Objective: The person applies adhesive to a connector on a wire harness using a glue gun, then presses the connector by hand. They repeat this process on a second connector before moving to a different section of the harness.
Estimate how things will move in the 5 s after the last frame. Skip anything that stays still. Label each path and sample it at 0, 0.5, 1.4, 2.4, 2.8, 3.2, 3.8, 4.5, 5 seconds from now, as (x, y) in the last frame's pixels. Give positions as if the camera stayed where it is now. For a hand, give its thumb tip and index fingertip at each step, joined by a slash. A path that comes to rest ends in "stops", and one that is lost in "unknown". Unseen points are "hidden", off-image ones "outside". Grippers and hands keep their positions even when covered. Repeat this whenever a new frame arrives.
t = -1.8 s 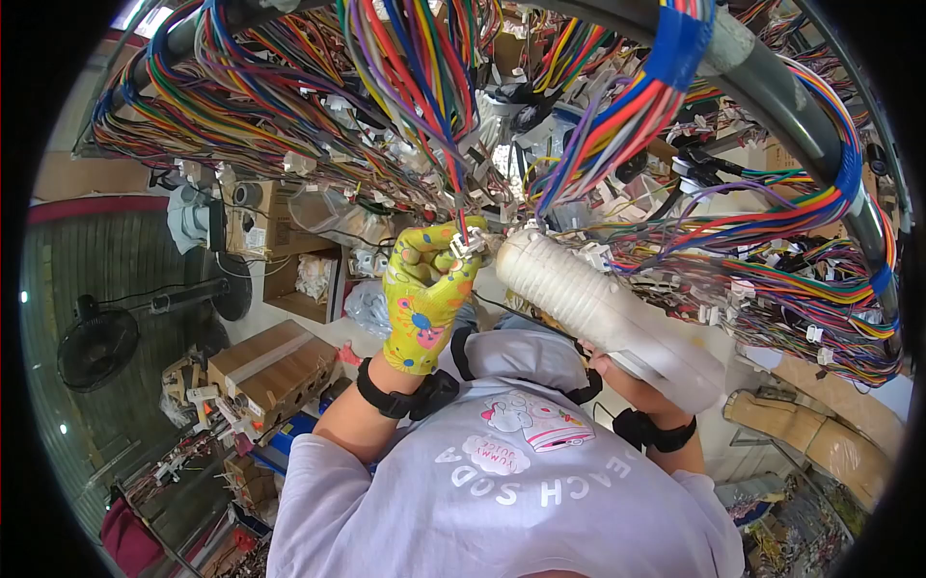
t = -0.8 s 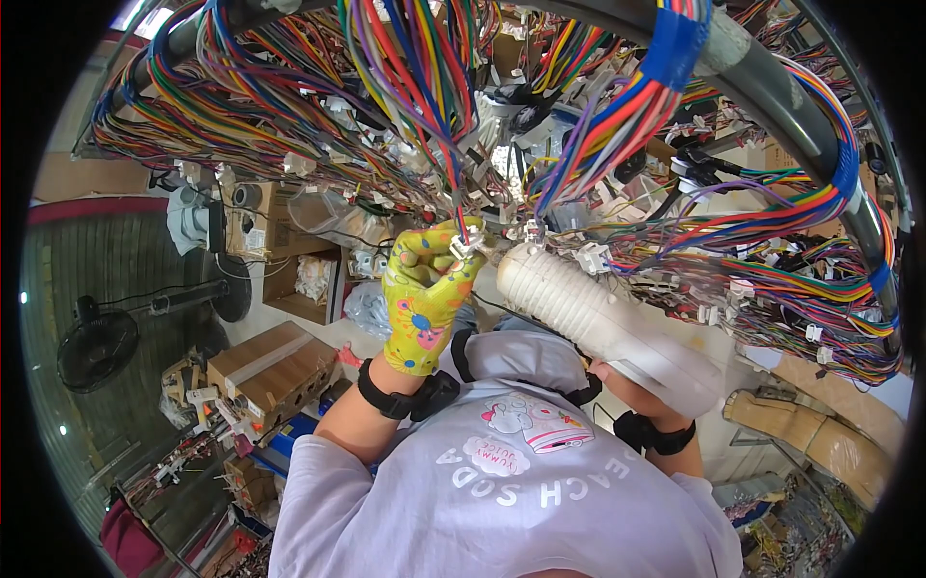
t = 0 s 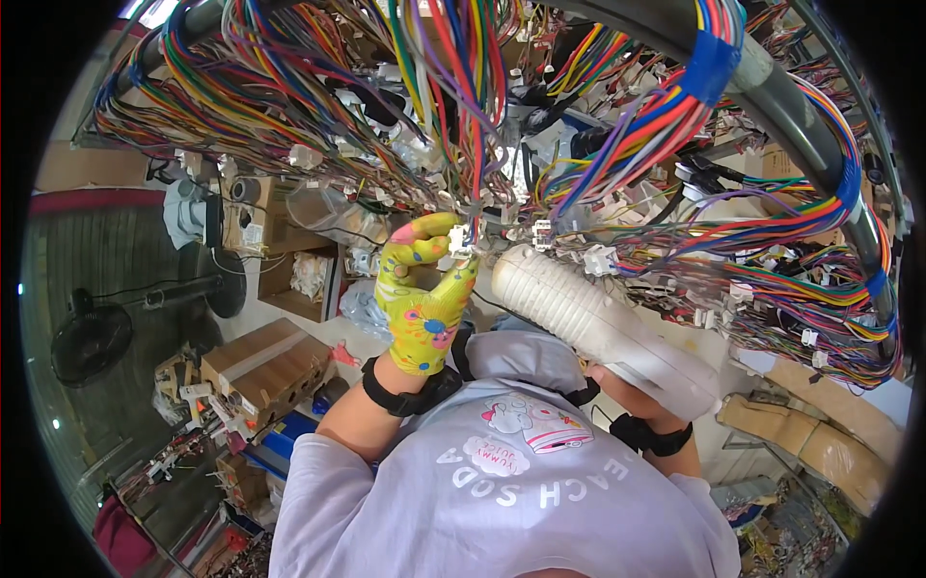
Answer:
left hand: (470, 261)/(434, 249) (465, 261)/(436, 247) (467, 263)/(437, 248) (436, 258)/(478, 226) (440, 260)/(477, 233) (439, 249)/(481, 231) (446, 270)/(481, 235) (439, 257)/(485, 234) (431, 254)/(478, 239)
right hand: (590, 371)/(590, 325) (595, 379)/(605, 317) (603, 377)/(611, 331) (595, 383)/(595, 332) stops

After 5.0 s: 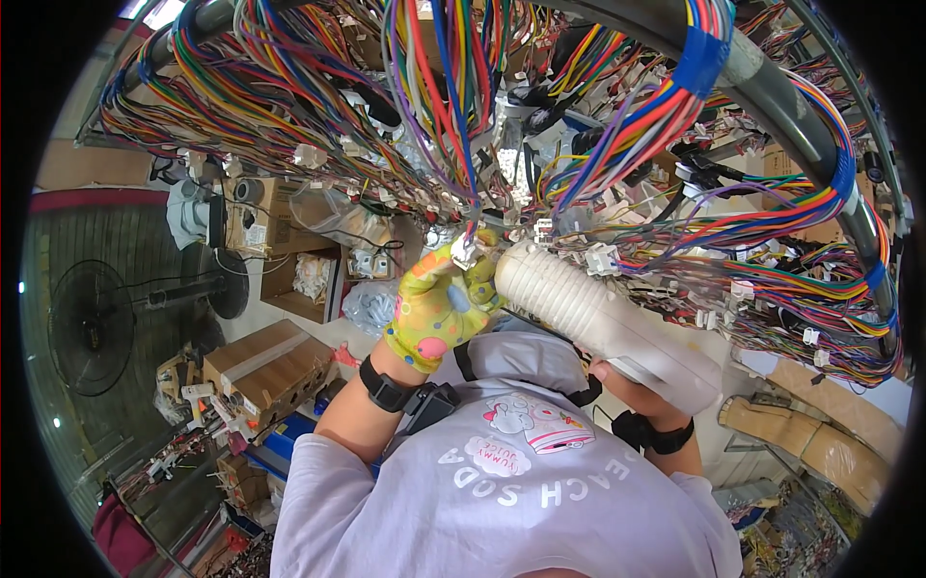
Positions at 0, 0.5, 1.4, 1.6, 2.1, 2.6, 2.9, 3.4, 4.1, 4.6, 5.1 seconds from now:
white hot glue gun: (606, 322) (602, 329) (614, 337) (625, 345) (648, 358) (650, 355) (649, 359) (636, 356) (639, 351) (686, 366) (768, 375)
white wire harness connector: (467, 250) (467, 249) (473, 223) (486, 202) (494, 203) stops
white wire harness connector: (543, 228) (543, 228) (543, 228) (543, 228) (545, 232) (534, 271) (540, 270) (524, 257) (532, 259) (544, 236) (544, 236)
left hand: (435, 252)/(482, 237) (437, 254)/(486, 237) (451, 243)/(478, 200) (459, 239)/(479, 201) (520, 235)/(553, 226) (538, 291)/(540, 257) (545, 297)/(531, 255) (534, 273)/(515, 247) (542, 278)/(526, 247) (369, 253)/(373, 253) (328, 263)/(332, 255)
right hand: (596, 375)/(596, 329) (597, 372)/(603, 330) (607, 393)/(606, 342) (613, 398)/(622, 350) (634, 401)/(647, 359) (634, 399)/(651, 365) (637, 404)/(647, 363) (626, 398)/(636, 360) (619, 402)/(631, 362) (655, 421)/(661, 375) (713, 425)/(737, 377)

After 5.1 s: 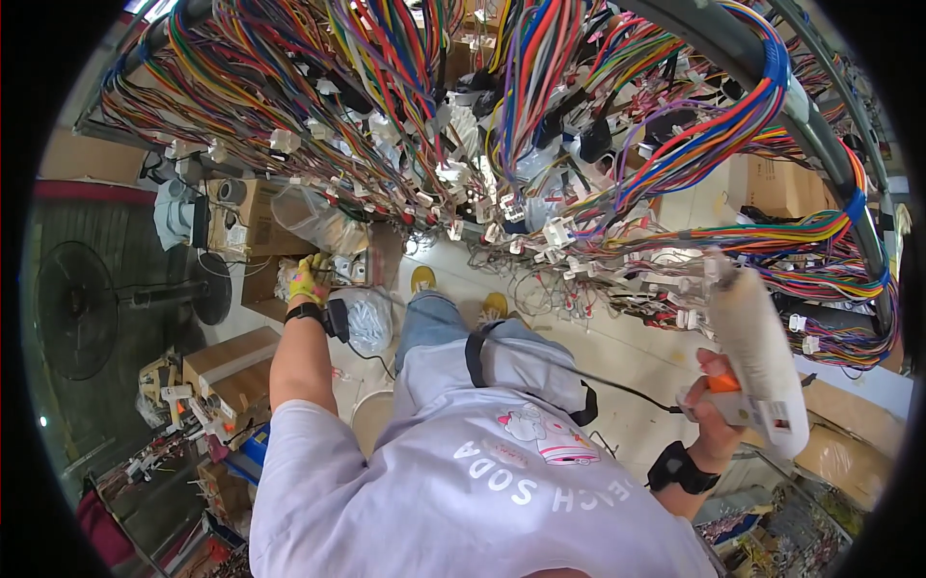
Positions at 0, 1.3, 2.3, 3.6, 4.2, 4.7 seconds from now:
white hot glue gun: (755, 354) (660, 336) (610, 339) (599, 325) stops
white wire harness connector: (512, 211) (512, 211) (491, 232) (492, 241) stops
left hand: (307, 254)/(312, 246) (490, 246)/(500, 222) (498, 248)/(482, 222) (501, 261)/(478, 232) stops
right hand: (697, 410)/(721, 358) (631, 391)/(647, 329) (595, 391)/(601, 342) (581, 376)/(584, 348) stops

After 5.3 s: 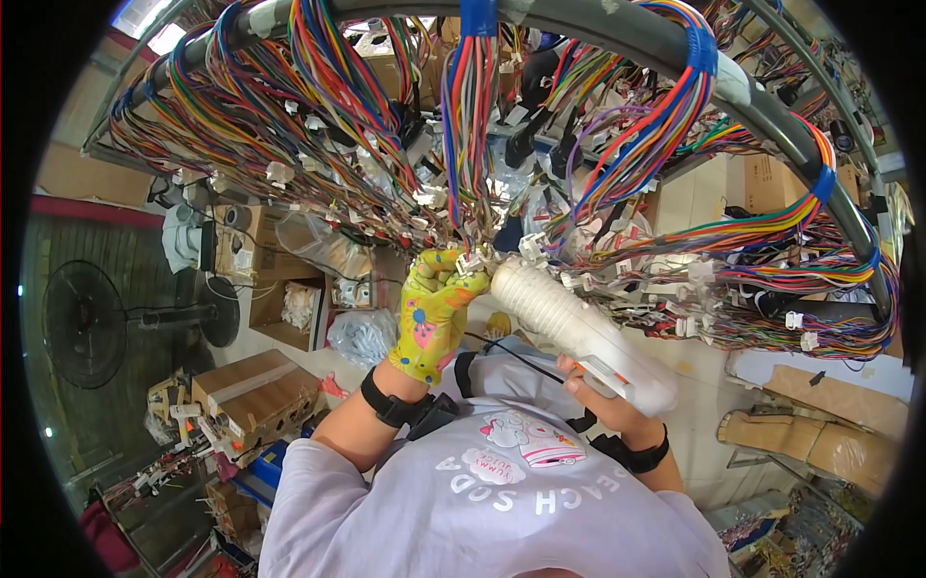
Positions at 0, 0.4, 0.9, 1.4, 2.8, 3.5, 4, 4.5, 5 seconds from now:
left hand: (476, 281)/(459, 255) (473, 280)/(458, 253) (469, 281)/(460, 251) (459, 276)/(465, 244) (437, 272)/(480, 254) (443, 290)/(481, 258) (432, 273)/(477, 256) (436, 269)/(480, 256) (429, 280)/(462, 257)
right hand: (570, 384)/(572, 344) (569, 385)/(566, 363) unknown

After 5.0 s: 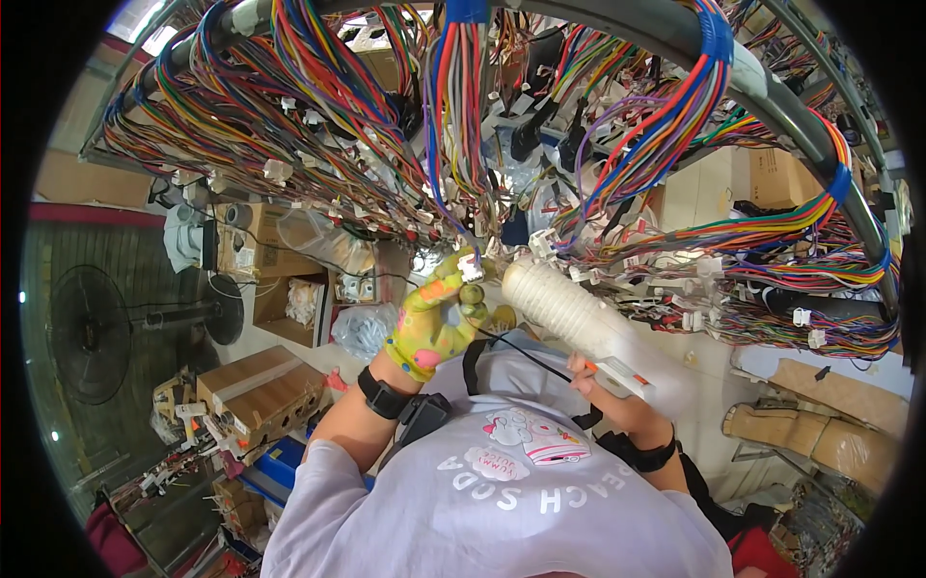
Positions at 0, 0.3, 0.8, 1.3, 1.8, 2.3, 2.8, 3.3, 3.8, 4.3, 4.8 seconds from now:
white hot glue gun: (596, 335) (598, 345) (596, 347) (597, 346) (596, 346) (599, 345) (601, 346) (616, 363) (630, 379) (654, 371) (642, 371)
white wire harness connector: (470, 267) (472, 257) (485, 256) (481, 254) (479, 253) (481, 253) (482, 256) (492, 240) (531, 244) stops
white wire harness connector: (543, 243) (543, 243) (543, 243) (543, 243) (543, 243) (543, 243) (543, 243) (543, 243) (567, 262) (580, 269) (576, 272)
left hand: (435, 279)/(468, 255) (454, 266)/(465, 240) (462, 276)/(468, 234) (470, 270)/(465, 238) (466, 271)/(460, 238) (466, 271)/(462, 238) (464, 272)/(467, 239) (467, 251)/(495, 236) (548, 273)/(559, 243) (577, 282)/(565, 254) (567, 291)/(553, 262)
right hand: (578, 385)/(578, 364) (589, 393)/(592, 346) (583, 393)/(590, 339) (583, 391)/(587, 344) (578, 391)/(582, 363) (580, 392)/(584, 367) (577, 392)/(580, 369) (597, 408)/(608, 379) (617, 425)/(629, 375) (625, 419)/(635, 374) (618, 412)/(625, 378)

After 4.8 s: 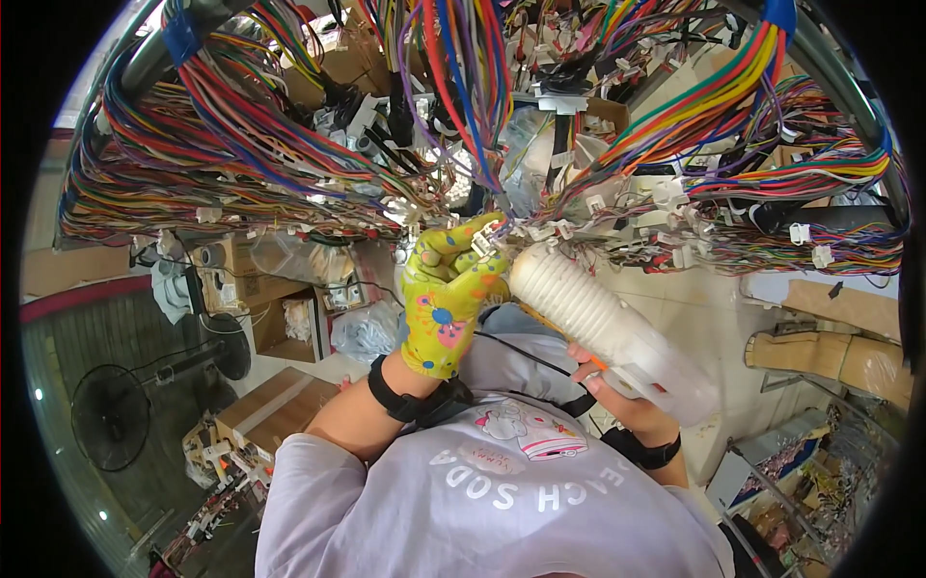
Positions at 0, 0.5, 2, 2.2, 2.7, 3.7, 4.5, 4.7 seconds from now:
white wire harness connector: (488, 241) (486, 241) (474, 240) (471, 242) (468, 248) stops
left hand: (491, 263)/(468, 234) (489, 262)/(474, 231) (466, 257)/(468, 220) (461, 257)/(470, 221) (453, 259)/(473, 226) (440, 248)/(483, 231) (435, 256)/(483, 235) (432, 257)/(483, 236)

